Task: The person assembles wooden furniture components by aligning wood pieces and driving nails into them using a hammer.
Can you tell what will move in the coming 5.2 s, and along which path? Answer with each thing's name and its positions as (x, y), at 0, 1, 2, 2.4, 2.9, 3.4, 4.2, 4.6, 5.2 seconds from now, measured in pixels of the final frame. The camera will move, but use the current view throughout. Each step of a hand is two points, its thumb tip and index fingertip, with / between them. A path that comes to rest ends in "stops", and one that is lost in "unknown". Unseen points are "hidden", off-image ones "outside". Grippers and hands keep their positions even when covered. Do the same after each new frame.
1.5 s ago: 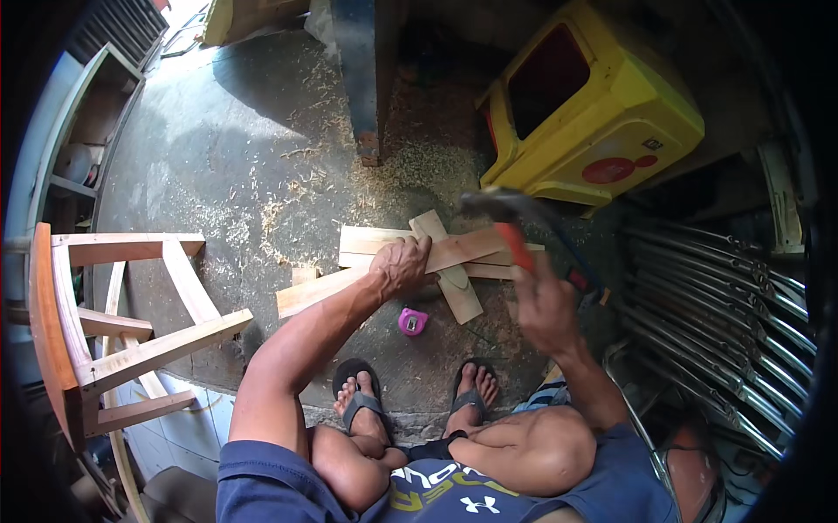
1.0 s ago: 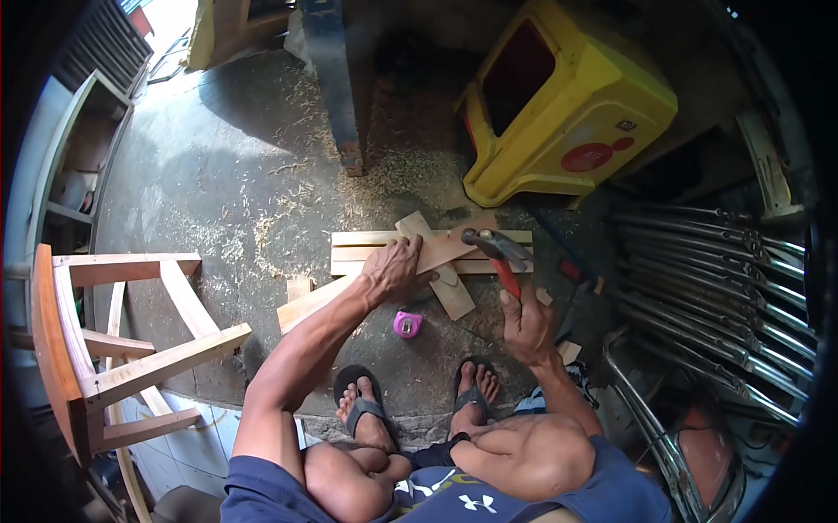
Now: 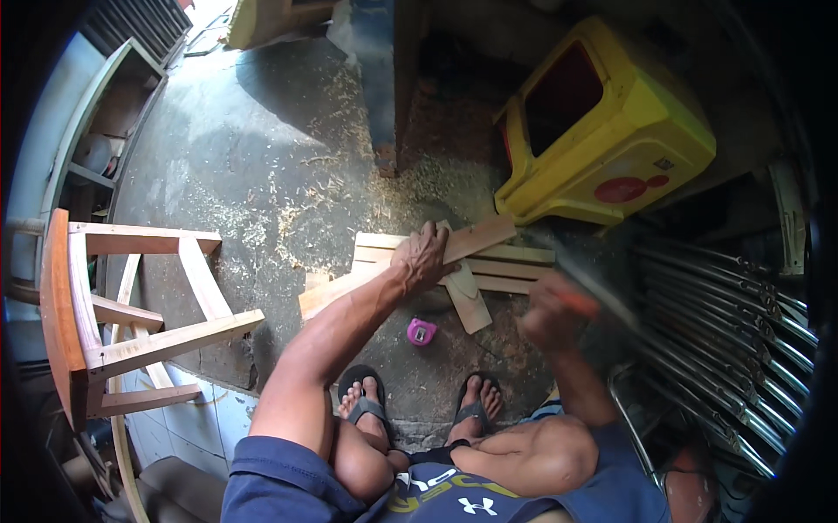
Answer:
claw hammer with orange handle: (576, 301) (544, 370) (544, 370) (544, 370) (544, 370) (544, 370) (582, 360) (603, 353) (583, 322)
long wooden plank: (410, 264) (418, 309) (430, 328) (451, 356) (457, 356) (465, 356) (485, 319) (478, 292) (466, 292)
short wooden block: (462, 288) (457, 259) (510, 323) (508, 330) (504, 327) (508, 325) (555, 296) hidden hidden
left hand: (459, 268)/(440, 236) (393, 291)/(413, 281) (411, 354)/(462, 302) (438, 377)/(481, 334) (447, 375)/(487, 335) (453, 379)/(492, 330) (490, 340)/(514, 295) (497, 316)/(503, 275) (494, 320)/(496, 275)
right hand: (532, 280)/(539, 277) (441, 290)/(462, 255) (477, 325)/(489, 307) (481, 343)/(490, 325) (478, 349)/(488, 330) (483, 350)/(493, 330) (530, 368)/(551, 350) (600, 358)/(600, 343) (572, 350)/(587, 314)

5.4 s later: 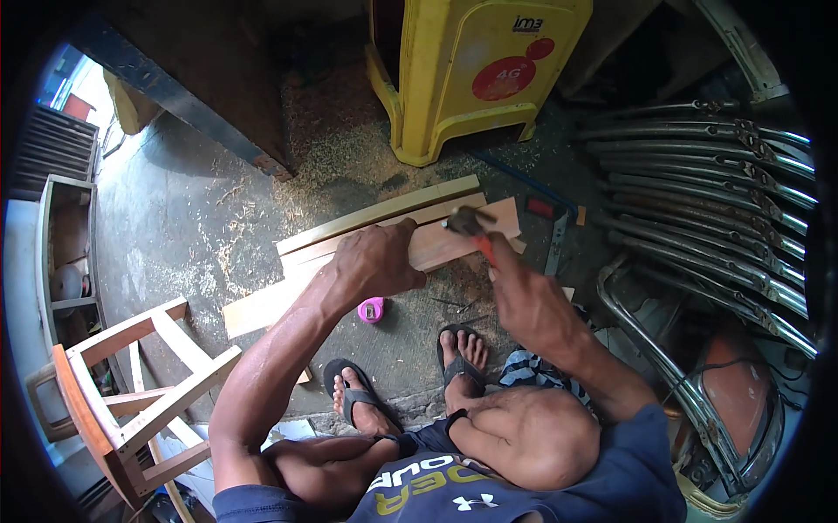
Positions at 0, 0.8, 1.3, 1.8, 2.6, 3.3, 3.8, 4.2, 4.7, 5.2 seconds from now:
claw hammer with orange handle: (484, 247) (513, 245) (493, 266) (503, 295) (504, 266) (524, 216) (475, 258) stops
long wooden plank: (375, 264) (375, 274) (373, 275) (375, 279) (371, 271) (371, 267) (363, 253) (350, 248) (345, 215) (368, 207)
left hand: (416, 279)/(404, 236) (419, 289)/(404, 242) (426, 290)/(423, 236) (429, 292)/(428, 239) (453, 287)/(435, 242) (418, 302)/(435, 265) (368, 280)/(408, 279) (333, 281)/(369, 271) (345, 327)/(315, 276) (356, 320)/(329, 295)
right hand: (498, 280)/(497, 237) (503, 290)/(506, 240) (500, 295)/(504, 253) (522, 313)/(533, 264) (518, 289)/(518, 260) (515, 232)/(523, 223) (411, 305)/(398, 256) (374, 322)/(377, 276) (362, 310)/(368, 274) (366, 316)/(372, 280)

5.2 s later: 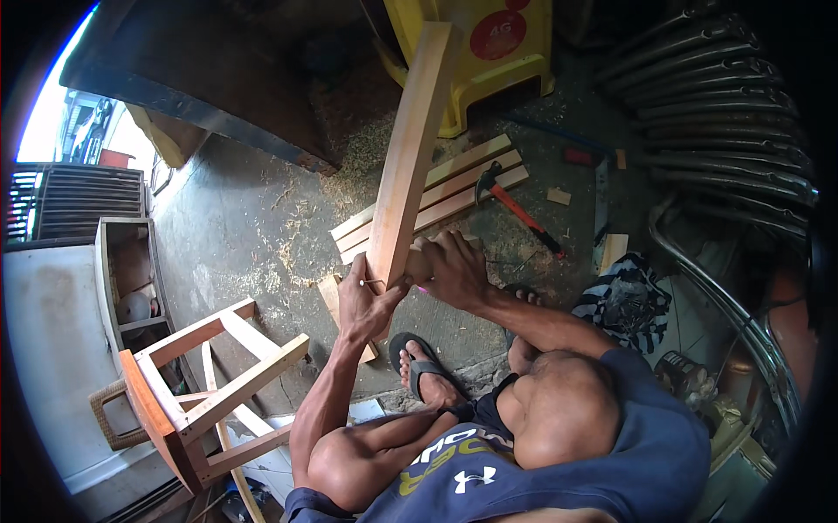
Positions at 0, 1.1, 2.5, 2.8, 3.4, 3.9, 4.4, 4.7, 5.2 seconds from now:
claw hammer with orange handle: (515, 209) (515, 209) (556, 246) (528, 245) (528, 247) (743, 391) (546, 203) (523, 249) (514, 265)
long wooden plank: (406, 177) (480, 163) (494, 184) (499, 185) (495, 195) (499, 189) (483, 190) (492, 187) (501, 189)
short wooden block: (422, 263) hidden (451, 243) stops
left hand: (408, 283)/(382, 264) (434, 229)/(413, 185) (426, 258)/(410, 224) (433, 255)/(415, 222) stops
right hand: (421, 282)/(421, 244) (430, 239)/(450, 202) (563, 269)/(571, 271) (540, 287)/(550, 274) (533, 285)/(546, 281) (606, 331)/(596, 324) (552, 269)/(557, 277) (534, 282)/(547, 285) (560, 320)/(560, 315)

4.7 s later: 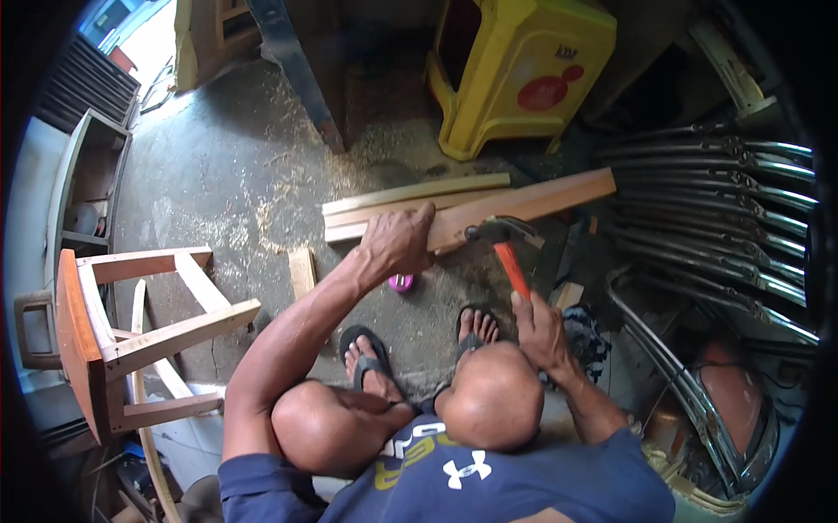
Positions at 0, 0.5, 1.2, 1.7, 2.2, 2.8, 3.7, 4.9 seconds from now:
claw hammer with orange handle: (511, 268) (509, 275) (507, 278) (497, 269) (582, 291) (527, 309) (528, 275) (500, 232)
long wooden plank: (495, 212) (502, 216) (491, 220) (495, 212) (492, 206) (462, 172) (480, 184) (475, 186)
short wooden block: (448, 248) (446, 253) (445, 259) (449, 253) (448, 248) (426, 267) (434, 233) (434, 228)
left hand: (428, 252)/(418, 221) (424, 254)/(416, 224) (426, 254)/(415, 222) (428, 255)/(414, 221) (427, 256)/(412, 221) (377, 270)/(377, 217) (417, 241)/(401, 206) (417, 237)/(402, 207)
right hand: (518, 295)/(524, 303) (547, 322)/(541, 323) (510, 308)/(513, 306) (517, 303)/(525, 299) (529, 298)/(531, 301) (525, 326)/(532, 335) (533, 297)/(531, 304) (501, 261)/(513, 260)

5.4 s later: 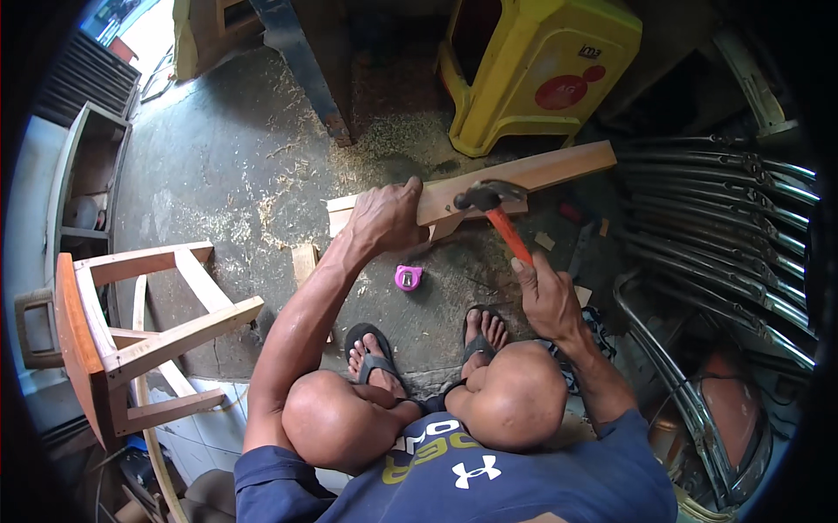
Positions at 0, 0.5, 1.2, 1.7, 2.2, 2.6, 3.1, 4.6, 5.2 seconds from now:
claw hammer with orange handle: (507, 234) (523, 200) (498, 211) (553, 210) (530, 199) (485, 203) (500, 205) (506, 237) (492, 242)
long wooden plank: (492, 184) (497, 171) (495, 170) (493, 173) (492, 179) (491, 165) (495, 184) (494, 208) (493, 191)
left hand: (428, 227)/(408, 192) (418, 212)/(408, 177) (418, 210)/(406, 178) (419, 216)/(407, 184) (419, 221)/(407, 188) (419, 207)/(412, 172) (426, 221)/(415, 185) (426, 238)/(409, 205) (427, 232)/(409, 198)
right hand: (513, 267)/(521, 264) (542, 237)/(538, 240) (517, 230)/(525, 230) (521, 238)/(527, 236) (520, 242)/(525, 239) (503, 226)/(517, 225) (508, 232)/(522, 237) (519, 266)/(530, 255) (510, 264)/(522, 258)

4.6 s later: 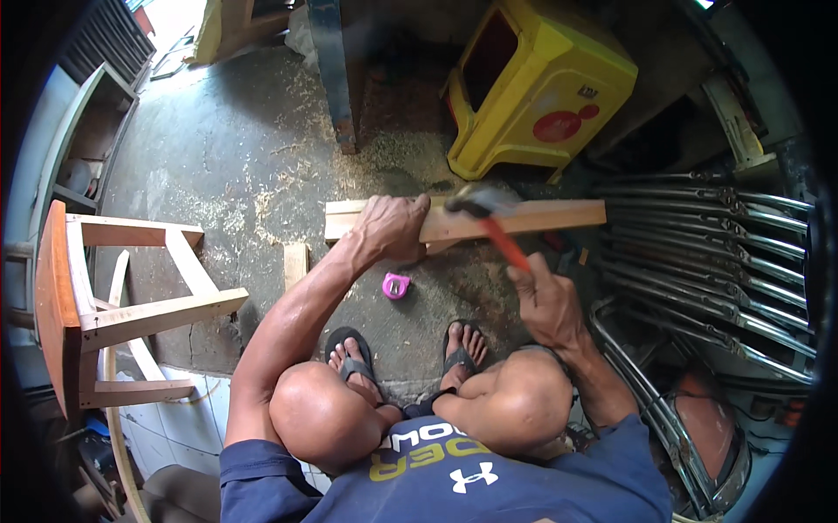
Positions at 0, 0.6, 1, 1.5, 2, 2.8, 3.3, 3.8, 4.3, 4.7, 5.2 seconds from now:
claw hammer with orange handle: (503, 241) (488, 246) (529, 281) (531, 287) (531, 287) (531, 287) (531, 287) (531, 287) (531, 287) (531, 287) (523, 287)
long wooden plank: (490, 218) (490, 202) (494, 184) (492, 187) (515, 210) (497, 183) (505, 209) (506, 208) (514, 201) stops
short wooden block: (440, 246) (439, 233) (440, 222) (437, 225) (450, 235) (430, 228) (440, 234) (446, 231) (444, 224) stops
steel nail: hidden hidden hidden hidden hidden hidden hidden hidden (471, 190) (439, 184) (429, 174)
left hand: (423, 239)/(411, 207) (425, 234)/(412, 200) (416, 212)/(416, 177) (416, 216)/(418, 177) (447, 228)/(434, 196) (419, 214)/(416, 177) (433, 226)/(427, 189) (431, 232)/(422, 197) (439, 220)/(444, 177) (436, 192)/(436, 185) (441, 189)/(438, 184)
right hand: (511, 270)/(521, 262) (501, 269)/(512, 266) (527, 295)/(534, 297) (487, 308)/(487, 298) (472, 283)/(476, 262) (423, 218)/(430, 198) (445, 245)/(452, 219) (462, 286)/(465, 280) (471, 190)/(468, 189) (460, 194)/(463, 176) (521, 297)/(531, 288)

